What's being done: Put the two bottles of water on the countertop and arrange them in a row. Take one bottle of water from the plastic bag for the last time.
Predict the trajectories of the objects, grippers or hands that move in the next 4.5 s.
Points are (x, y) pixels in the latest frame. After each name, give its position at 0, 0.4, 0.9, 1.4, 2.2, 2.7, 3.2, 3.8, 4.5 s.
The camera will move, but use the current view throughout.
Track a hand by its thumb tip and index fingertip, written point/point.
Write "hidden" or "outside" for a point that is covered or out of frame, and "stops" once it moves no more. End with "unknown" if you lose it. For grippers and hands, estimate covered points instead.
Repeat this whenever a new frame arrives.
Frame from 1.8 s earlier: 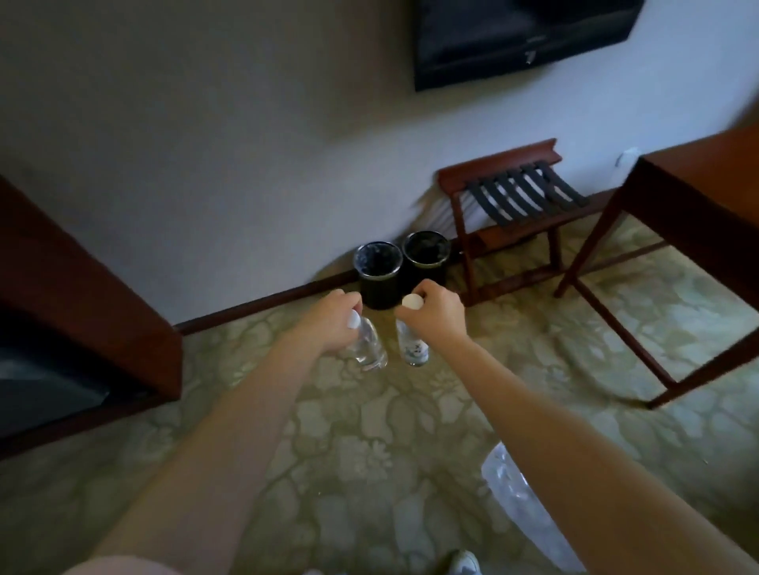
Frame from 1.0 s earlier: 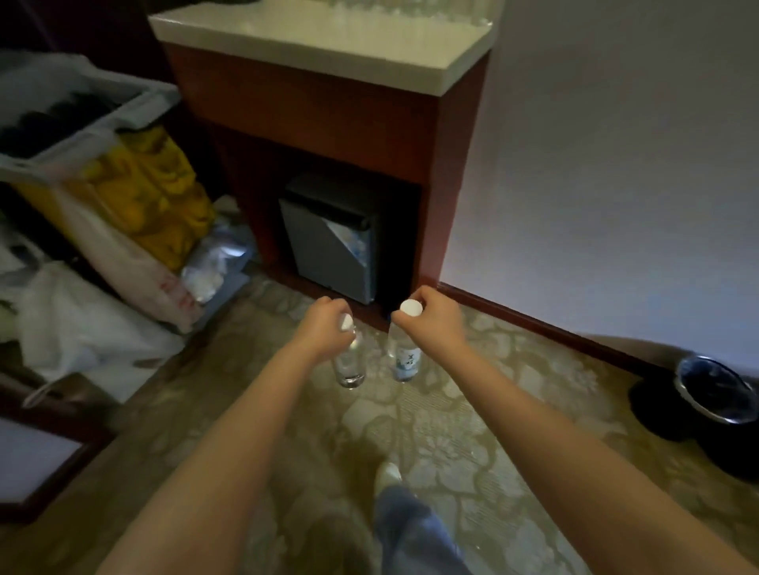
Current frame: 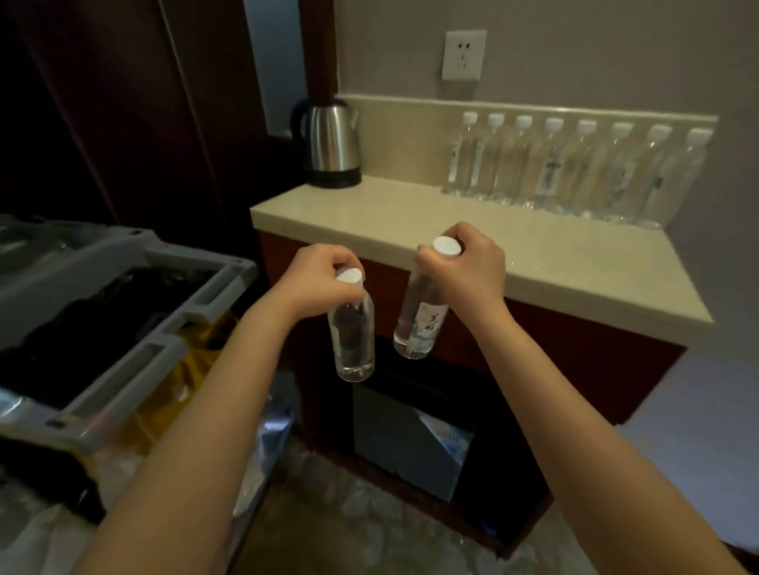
clear water bottle with white cap: (352, 328) (370, 178) (382, 142) (381, 148) (414, 149) (412, 143) (401, 136) hidden hidden
clear water bottle with white cap: (423, 303) (422, 163) (421, 148) (411, 152) (430, 148) (430, 144) (421, 137) hidden hidden
left hand: (362, 293)/(367, 279) (381, 142)/(388, 130) (393, 116)/(399, 109) (393, 127)/(398, 110) (413, 175)/(408, 176) (409, 160)/(402, 169) (453, 145)/(455, 148) (755, 302)/(758, 302) outside
right hand: (420, 248)/(437, 253) (418, 111)/(433, 117) (420, 112)/(429, 117) (412, 125)/(430, 129) (431, 168)/(444, 175) (435, 172)/(438, 178) (470, 166)/(476, 170) outside outside

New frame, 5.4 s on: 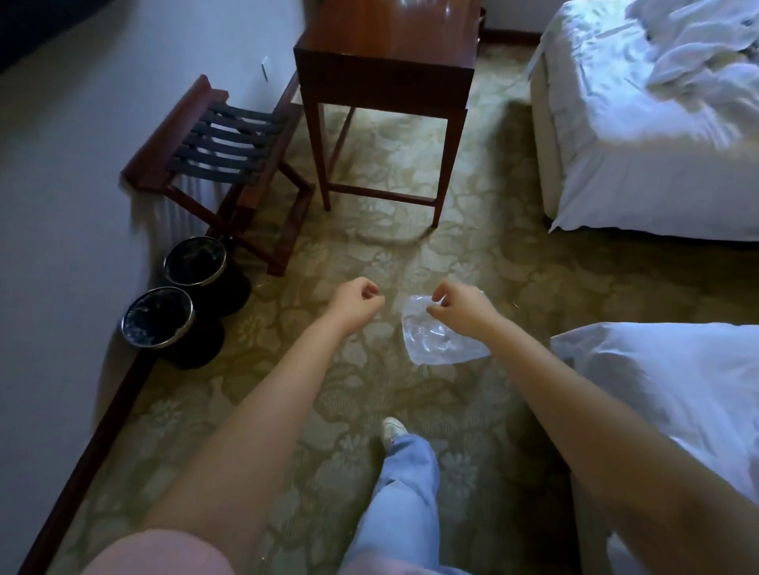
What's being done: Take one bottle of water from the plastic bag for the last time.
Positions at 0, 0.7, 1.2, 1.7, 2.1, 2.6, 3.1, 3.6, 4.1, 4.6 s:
clear water bottle with white cap: hidden hidden hidden hidden hidden (424, 303) (422, 279) (395, 204) (279, 239) outside
left hand: (382, 295)/(378, 291) (430, 296)/(427, 297) (429, 304)/(424, 295) (428, 308)/(422, 294) (423, 301)/(415, 292) (404, 291)/(409, 287) (429, 288)/(423, 277) (415, 210)/(397, 198) (307, 245)/(269, 240) outside
right hand: (429, 303)/(434, 299) (455, 298)/(457, 300) (447, 316)/(447, 316) (440, 319)/(442, 316) (430, 326)/(428, 319) (423, 293)/(425, 287) (424, 260)/(424, 254) (397, 165)/(404, 169) (237, 204)/(241, 187) unknown

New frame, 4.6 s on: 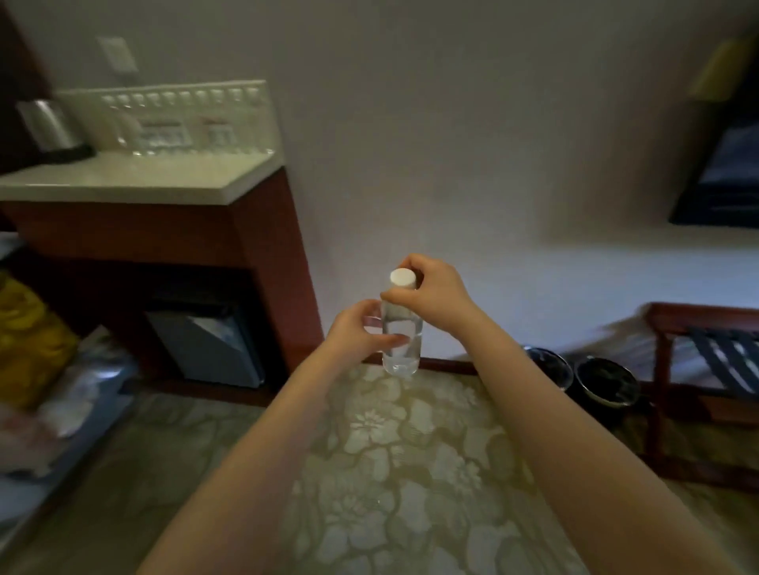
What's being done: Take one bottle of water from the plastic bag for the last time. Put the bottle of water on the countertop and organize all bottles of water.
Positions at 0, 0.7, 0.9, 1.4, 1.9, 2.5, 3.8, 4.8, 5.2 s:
clear water bottle with white cap: (401, 325) (119, 206) (96, 170) (56, 127) (69, 117) (110, 131) stops
left hand: (406, 338)/(394, 311) (120, 210)/(113, 193) (101, 173)/(94, 158) (65, 129)/(58, 117) (73, 117)/(71, 110) (107, 128)/(107, 126) (89, 106)/(103, 100) (99, 105)/(83, 103) (91, 108)/(103, 103)
right hand: (383, 294)/(395, 283) (72, 173)/(78, 162) (56, 138)/(65, 127) (25, 102)/(32, 91) (43, 97)/(52, 86) (85, 106)/(93, 97) (102, 105)/(109, 101) stops

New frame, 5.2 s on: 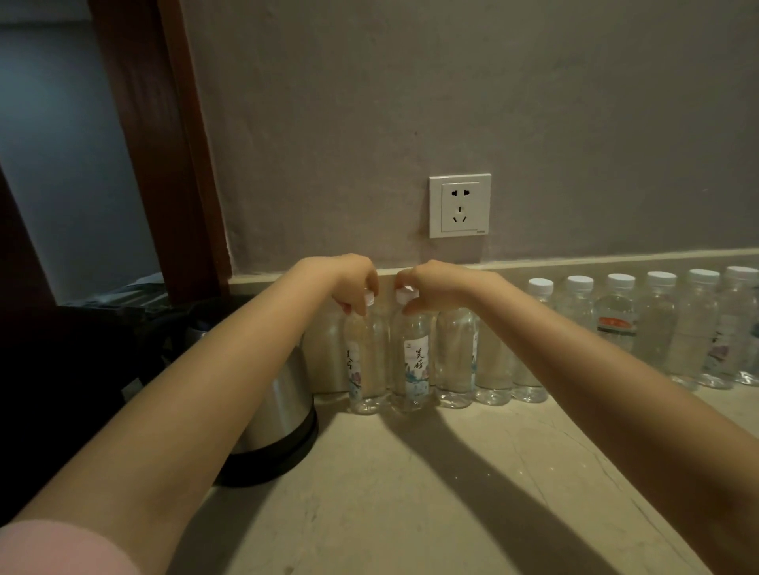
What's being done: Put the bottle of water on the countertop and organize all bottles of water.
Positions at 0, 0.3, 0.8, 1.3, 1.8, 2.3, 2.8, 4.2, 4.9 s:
clear water bottle with white cap: (412, 354) (400, 352) (395, 353) (394, 353) (404, 336) stops
clear water bottle with white cap: (457, 352) (457, 352) (457, 352) (457, 352) (457, 352) (451, 347) (433, 349) (443, 349) (490, 377)
clear water bottle with white cap: (366, 356) (356, 356) (353, 356) (352, 357) (366, 379) stops
clear water bottle with white cap: (495, 363) (495, 363) (495, 363) (495, 363) (495, 363) (498, 347) (475, 344) (475, 346) (474, 353)
left hand: (362, 309)/(373, 295) (362, 309)/(354, 299) (362, 310)/(344, 304) (367, 313)/(346, 299) (475, 266)/(453, 269) (463, 301)/(445, 295) (440, 302)/(427, 297) (439, 303)/(426, 296) (476, 220)/(466, 216)
right hand: (403, 312)/(395, 290) (392, 306)/(389, 282) (382, 310)/(384, 284) (381, 306)/(389, 284) (493, 269)/(494, 257) (483, 301)/(474, 280) (476, 304)/(461, 284) (468, 305)/(456, 281) (508, 243)/(508, 235)

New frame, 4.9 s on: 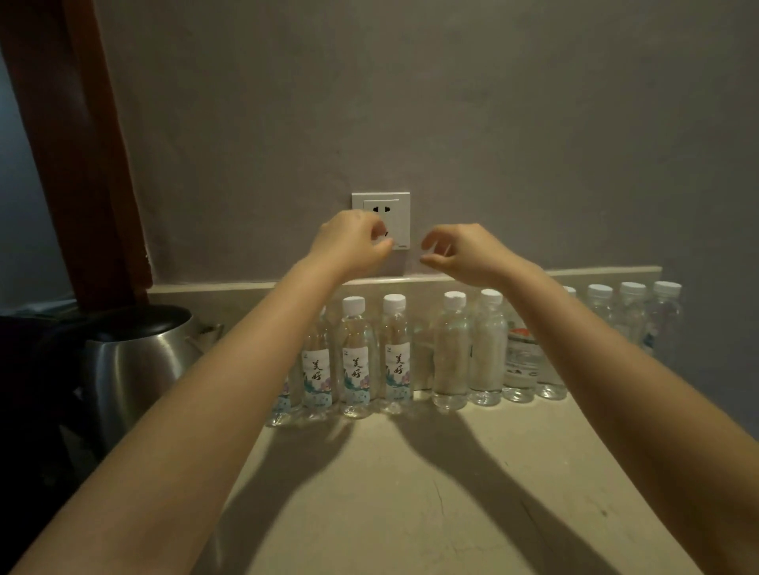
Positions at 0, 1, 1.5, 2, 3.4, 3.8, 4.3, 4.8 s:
clear water bottle with white cap: (451, 352) (476, 352) (464, 351) (464, 354) (445, 353) (444, 353) (447, 354) (465, 384)
clear water bottle with white cap: (486, 350) (515, 349) (505, 348) (500, 350) (475, 349) (475, 349) (473, 350) (475, 361)
left hand: (389, 235)/(384, 231) (463, 301)/(449, 304) (445, 307)/(452, 301) (461, 312)/(442, 305) (434, 315)/(435, 303) (438, 317)/(430, 309) (439, 312)/(431, 308) (464, 250)/(452, 236)
right hand: (420, 258)/(423, 250) (492, 295)/(484, 288) (492, 310)/(472, 298) (479, 314)/(476, 297) (465, 308)/(457, 292) (465, 308)/(454, 288) (468, 309)/(456, 286) (492, 265)/(485, 245)

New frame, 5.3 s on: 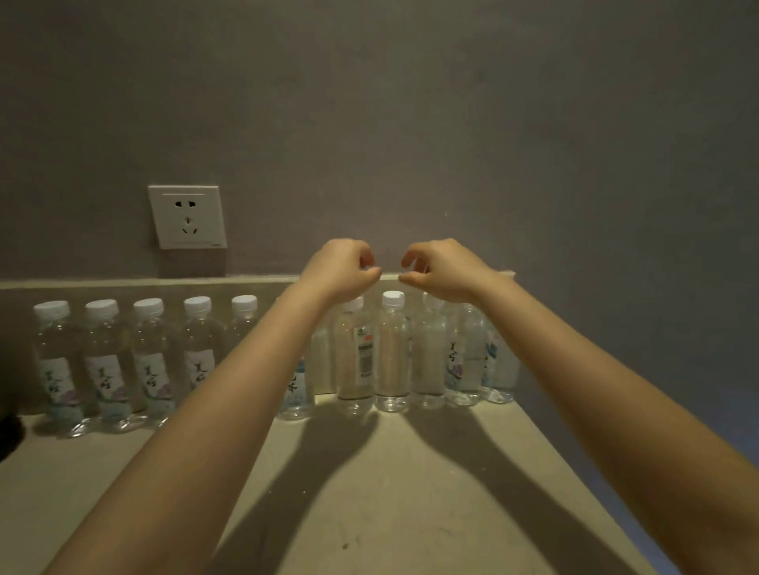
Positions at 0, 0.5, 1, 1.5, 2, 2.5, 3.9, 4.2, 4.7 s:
clear water bottle with white cap: (355, 354) (365, 356) (344, 356) (343, 357) (340, 356) (342, 357) (337, 334) stops
clear water bottle with white cap: (393, 352) (409, 353) (390, 353) (386, 354) (382, 354) (381, 354) (377, 375) stops
clear water bottle with white cap: (465, 353) (465, 353) (465, 353) (465, 353) (465, 353) (465, 353) (465, 353) (465, 353) (550, 339)
left hand: (376, 268)/(371, 267) (371, 308)/(346, 308) (331, 316)/(344, 301) (346, 309)/(330, 305) (347, 312)/(331, 304) (343, 311)/(330, 308) (396, 209)/(396, 213) (476, 265)/(469, 269) (445, 302)/(419, 300)
right hand: (398, 276)/(402, 266) (393, 300)/(382, 293) (364, 305)/(385, 296) (372, 307)/(378, 298) (378, 311)/(362, 291) (361, 305)/(388, 295) (429, 234)/(434, 228) (500, 271)/(503, 261) (463, 298)/(463, 286)

